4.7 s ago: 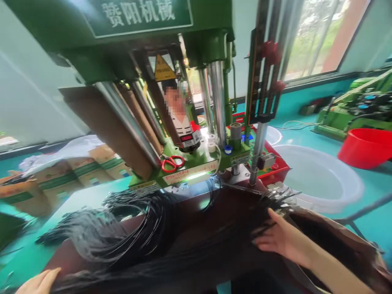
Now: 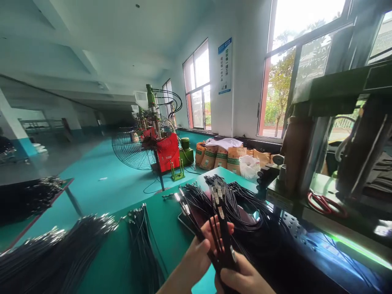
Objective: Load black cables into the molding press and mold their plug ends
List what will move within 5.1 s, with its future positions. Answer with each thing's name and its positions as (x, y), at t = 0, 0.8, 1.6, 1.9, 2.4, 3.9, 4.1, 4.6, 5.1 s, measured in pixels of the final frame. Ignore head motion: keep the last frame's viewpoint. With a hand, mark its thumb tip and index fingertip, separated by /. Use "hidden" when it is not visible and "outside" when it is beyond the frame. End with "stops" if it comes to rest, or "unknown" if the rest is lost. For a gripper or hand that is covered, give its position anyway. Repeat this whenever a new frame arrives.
bundle of black cables with metal plugs: (220, 241) (228, 227) (233, 260) (238, 268) (235, 272) (223, 285) (241, 266) (251, 269) (247, 281)
left hand: (218, 247)/(231, 228) (241, 235)/(244, 235) (245, 271)/(247, 282) (250, 280)/outside (234, 268)/(240, 281) (200, 230)/(198, 235) (242, 258)/(239, 263) (249, 271)/outside outside

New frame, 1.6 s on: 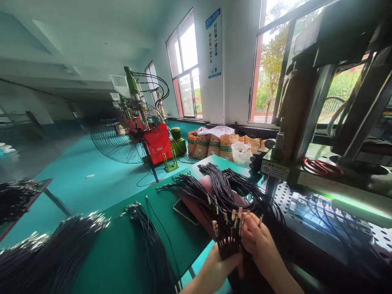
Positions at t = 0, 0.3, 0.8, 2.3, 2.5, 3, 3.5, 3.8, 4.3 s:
bundle of black cables with metal plugs: (230, 243) (235, 249) (233, 253) (221, 268) (238, 248) (247, 249) (243, 259) stops
left hand: (242, 252)/(244, 261) (247, 259)/(251, 271) (231, 250)/(237, 260) (196, 219)/(195, 224) (239, 242)/(236, 245) (245, 251)/(245, 273) (247, 270)/(249, 292) (244, 276)/(250, 281) unknown
right hand: (250, 217)/(246, 224) (234, 239)/(236, 240) (242, 230)/(243, 242) (250, 243)/(246, 238) (238, 243)/(233, 232) (247, 231)/(240, 229) (240, 242)/(236, 252) (235, 240)/(236, 249) (236, 239)/(237, 244)

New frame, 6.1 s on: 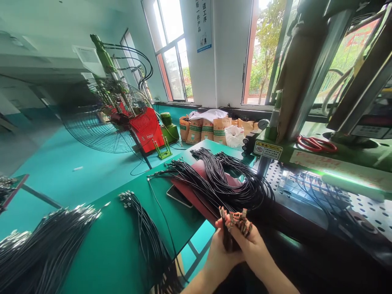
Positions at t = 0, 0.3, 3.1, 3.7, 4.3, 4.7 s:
bundle of black cables with metal plugs: (233, 233) (238, 236) outside hidden hidden outside
left hand: (251, 253)/(239, 220) (252, 249)/(257, 260) unknown
right hand: (230, 222)/(222, 221) (234, 222)/(234, 195) outside unknown

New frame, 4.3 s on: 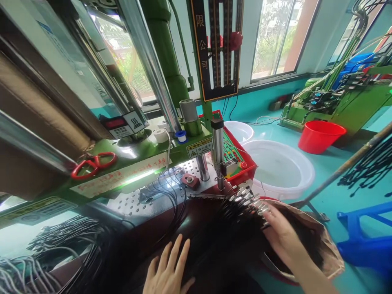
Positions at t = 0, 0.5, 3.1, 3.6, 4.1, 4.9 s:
bundle of black cables with metal plugs: (233, 241) (210, 252) (189, 239) stops
small bunch of black cables with molded ends: (175, 204) (175, 204) (172, 199) (168, 194) (173, 207) outside
long metal mold bar: (206, 197) (206, 197) hidden hidden hidden (173, 208)
left hand: (176, 269)/(188, 242) (182, 264)/(187, 239) (166, 184)/(173, 182) (161, 182)/(172, 179) (162, 190)/(169, 193) outside
right hand: (267, 211)/(262, 202) (211, 231)/(205, 211) unknown

